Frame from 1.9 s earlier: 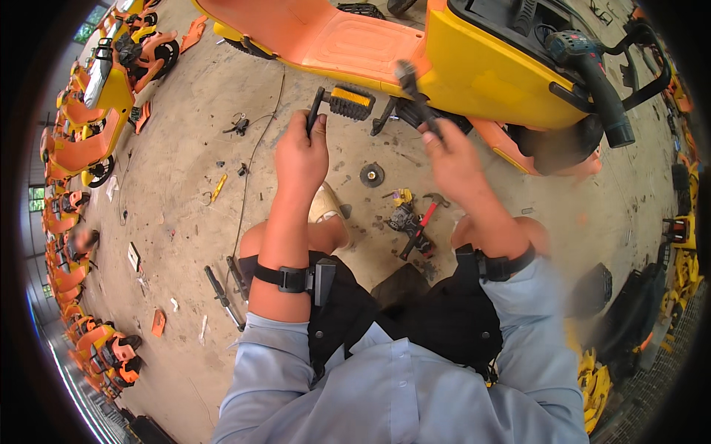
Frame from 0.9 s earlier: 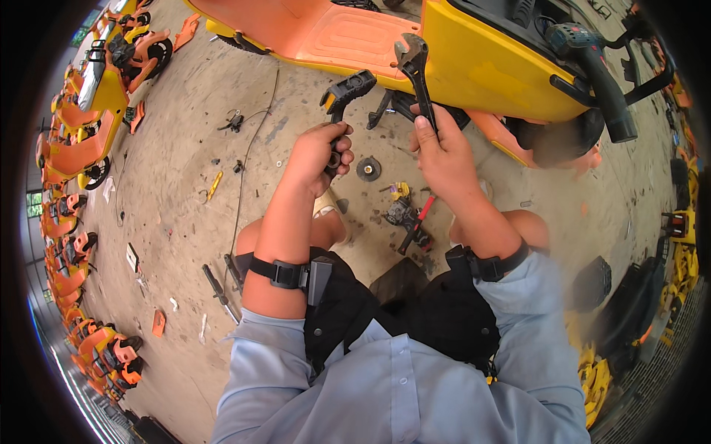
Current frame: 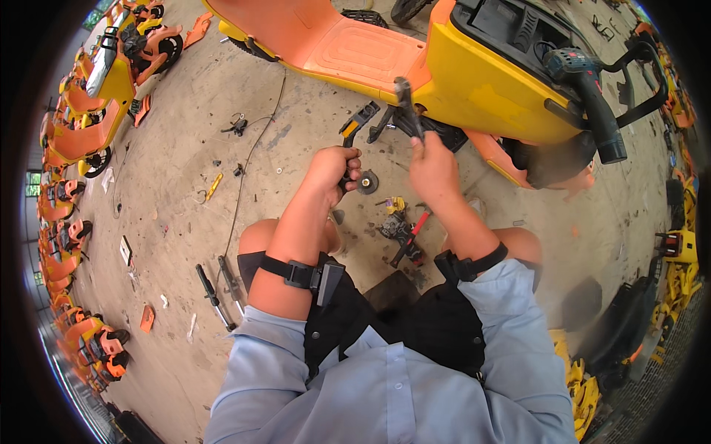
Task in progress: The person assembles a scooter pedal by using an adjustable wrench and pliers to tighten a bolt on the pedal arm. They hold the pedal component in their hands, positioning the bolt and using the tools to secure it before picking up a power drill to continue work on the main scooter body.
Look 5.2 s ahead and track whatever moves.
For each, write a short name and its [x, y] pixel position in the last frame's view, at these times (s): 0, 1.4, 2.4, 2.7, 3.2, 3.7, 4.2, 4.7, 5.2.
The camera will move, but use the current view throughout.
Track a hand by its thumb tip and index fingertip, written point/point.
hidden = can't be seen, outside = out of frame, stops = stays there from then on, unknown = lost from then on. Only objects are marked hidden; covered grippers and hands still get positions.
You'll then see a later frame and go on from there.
black pedal with crank arm: [357, 123] [346, 102] [367, 111] [351, 101] [362, 128] [361, 123] [369, 128] [375, 132] [381, 131]
adjustable wrench: [410, 111] [419, 105] [403, 109] [428, 129] [429, 150] [431, 137] [440, 100] [401, 101] [414, 100]
left hand: [358, 147]/[360, 152] [336, 113]/[353, 140] [353, 121]/[379, 133] [339, 115]/[358, 124] [353, 139]/[351, 144] [360, 137]/[350, 147] [349, 134]/[365, 145] [357, 135]/[373, 146] [364, 137]/[369, 151]
right hand: [414, 140]/[423, 148] [429, 139]/[433, 129] [406, 142]/[414, 134] [439, 147]/[446, 128] [450, 165]/[450, 143] [441, 157]/[447, 148] [412, 143]/[420, 141] [415, 140]/[422, 131] [426, 136]/[432, 132]

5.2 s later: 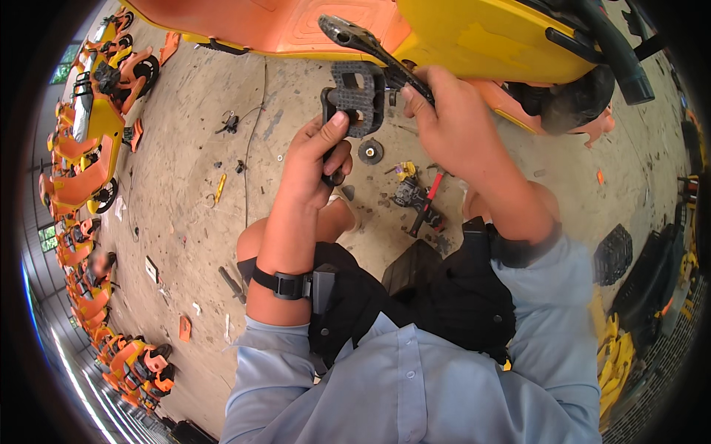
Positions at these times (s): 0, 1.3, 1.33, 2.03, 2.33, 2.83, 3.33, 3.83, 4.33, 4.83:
black pedal with crank arm: [354, 100] [346, 101] [346, 101] [369, 106] [369, 107] [376, 105] [374, 105] [368, 99] [351, 90] [342, 85]
adjustable wrench: [383, 57] [389, 56] [390, 54] [386, 51] [395, 50] [395, 49] [386, 50] [384, 55] [398, 58] [400, 63]
left hand: [335, 112]/[347, 126] [316, 114]/[367, 122] [321, 114]/[372, 121] [347, 111]/[383, 135] [354, 112]/[386, 141] [347, 103]/[389, 137] [368, 131]/[380, 134] [360, 122]/[374, 140] [321, 101]/[346, 128] [314, 99]/[325, 120]
right hand: [407, 95]/[415, 89] [367, 145]/[377, 65] [363, 151]/[374, 62] [358, 151]/[378, 49] [361, 152]/[379, 47] [363, 150]/[380, 53] [361, 146]/[379, 54] [363, 129]/[386, 57] [401, 94]/[393, 76] [404, 99]/[400, 85]

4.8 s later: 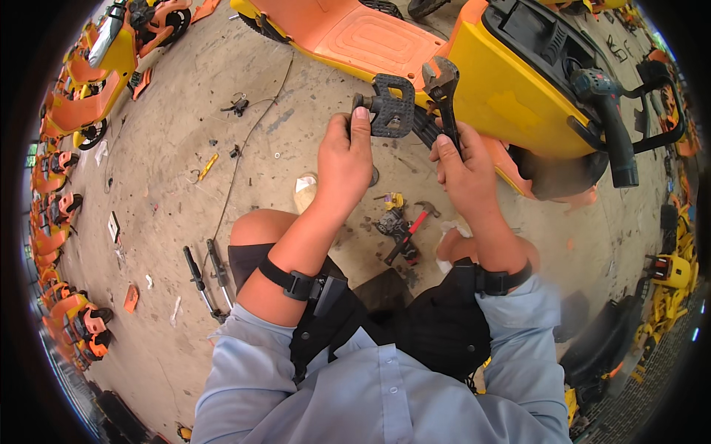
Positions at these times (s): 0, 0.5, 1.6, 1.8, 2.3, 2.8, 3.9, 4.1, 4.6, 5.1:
black pedal with crank arm: [389, 108] [378, 118] [379, 122] [407, 117] [403, 116] [391, 119] [379, 118] [377, 117] [391, 106] [389, 108]
adjustable wrench: [447, 107] [409, 124] [407, 137] [409, 140] [395, 145] [386, 145] [379, 144] [380, 144] [413, 136] [411, 137]
left hand: [362, 111]/[359, 133] [363, 113]/[357, 133] [403, 110]/[389, 135] [418, 117]/[401, 134] [405, 119]/[401, 134] [389, 125]/[389, 134] [379, 126]/[382, 132] [378, 123]/[384, 131] [398, 109]/[403, 120] [401, 112]/[404, 126]
right hand: [440, 139]/[437, 125] [419, 152]/[421, 140] [411, 161]/[423, 137] [404, 166]/[416, 138] [393, 167]/[408, 146] [393, 173]/[407, 145] [388, 173]/[393, 148] [394, 162]/[404, 133] [595, 117]/[616, 118] [593, 119]/[618, 113]

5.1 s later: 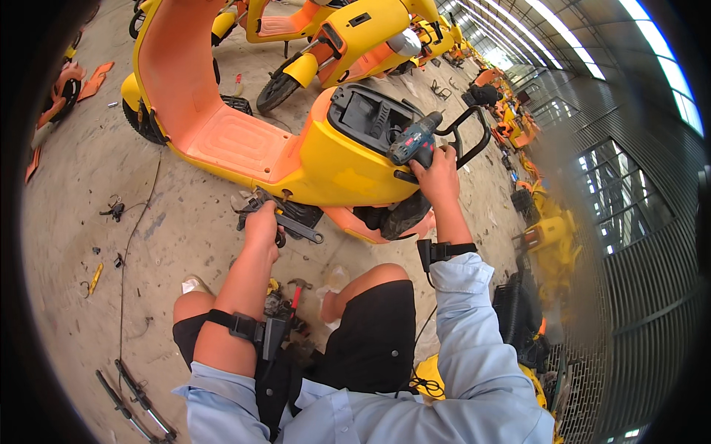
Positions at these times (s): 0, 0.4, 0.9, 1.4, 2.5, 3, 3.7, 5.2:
black pedal with crank arm: [264, 200] [266, 205] [268, 206] [273, 203] [271, 206] [272, 206] [255, 200] [209, 215]
adjustable wrench: [284, 220] [285, 224] [289, 224] [292, 221] [292, 224] [292, 225] [281, 215] [215, 204]
gray and black impact wrench: [282, 309] [282, 309] [282, 309] [282, 309] [282, 309] [282, 309] [282, 309] [260, 296]
left hand: [274, 202]/[277, 212] [272, 205]/[277, 214] [277, 205]/[280, 216] [282, 202]/[285, 213] [281, 206]/[284, 215] [282, 207]/[284, 217] [272, 196]/[277, 206] [196, 197]/[200, 201]
right hand: [415, 165]/[434, 153] [416, 167]/[436, 150] [416, 168]/[438, 149] [416, 168]/[436, 151] [415, 166]/[433, 150] [414, 165]/[430, 150] [415, 160]/[432, 144] [259, 312]/[267, 278]

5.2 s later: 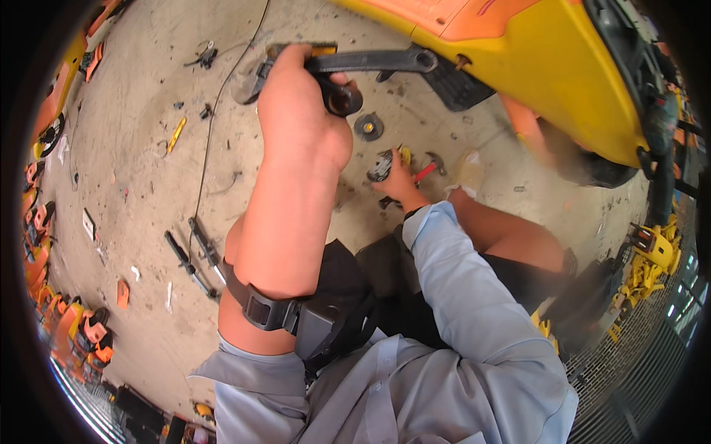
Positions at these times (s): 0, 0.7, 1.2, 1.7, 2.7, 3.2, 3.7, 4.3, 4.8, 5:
black pedal with crank arm: [329, 80] [291, 60] [328, 75] [344, 106] [373, 120] [403, 107] [401, 103] [425, 79] [448, 87] [453, 88]
adjustable wrench: [344, 61] [301, 33] [346, 52] [360, 101] [388, 124] [416, 108] [417, 107] [410, 124] [437, 134] [449, 125]
gray and black impact wrench: [383, 169] [548, 149] hidden hidden hidden hidden hidden hidden hidden hidden
left hand: [306, 49]/[314, 54] [275, 41]/[283, 43] [313, 50]/[322, 55] [326, 76]/[332, 81] [380, 96]/[381, 103] [404, 80]/[408, 85] [411, 76]/[414, 85] [427, 116]/[416, 103] [443, 128]/[438, 115] [450, 137]/[448, 116]
right hand: [375, 183]/[398, 145] [514, 212]/[509, 154] [677, 323]/[685, 298] [423, 330]/[422, 331] [583, 211]/[577, 203] [533, 260]/[529, 251] [575, 249]/[578, 235] [418, 181]/[449, 108] [441, 172]/[469, 101] [439, 169]/[469, 98]

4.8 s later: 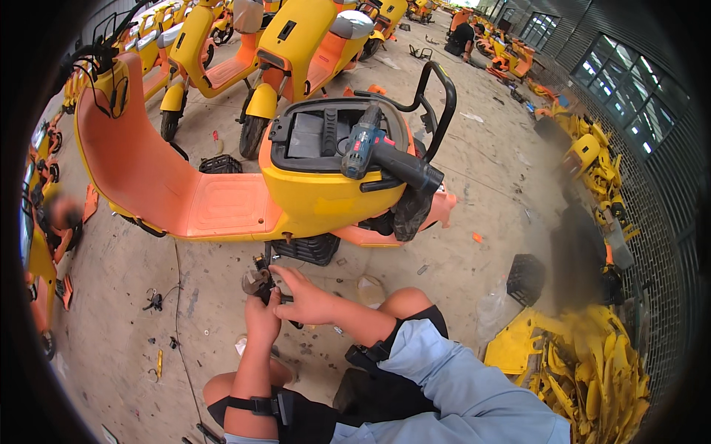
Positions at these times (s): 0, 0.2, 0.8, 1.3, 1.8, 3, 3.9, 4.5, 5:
black pedal with crank arm: [265, 266] [268, 265] [280, 280] [260, 267] [257, 265] [269, 253] [279, 260] [269, 263] [265, 267]
adjustable wrench: [272, 294] [273, 286] [298, 270] [317, 265] [309, 267] [304, 250] [305, 263] [301, 266] [299, 256]
left hand: [276, 289]/[274, 284] [284, 291]/[278, 280] [294, 293]/[280, 292] [270, 281]/[263, 289] [256, 276]/[255, 286] [261, 272]/[265, 278] [263, 278]/[259, 268] [259, 281]/[257, 277] [243, 272]/[265, 284]
right hand: [278, 312]/[274, 267] [267, 310]/[272, 266] [282, 267]/[289, 268] [303, 260]/[306, 262] [295, 271]/[292, 274] [284, 276]/[285, 248] [288, 266]/[293, 267] [287, 260]/[290, 268] [273, 280]/[277, 258]

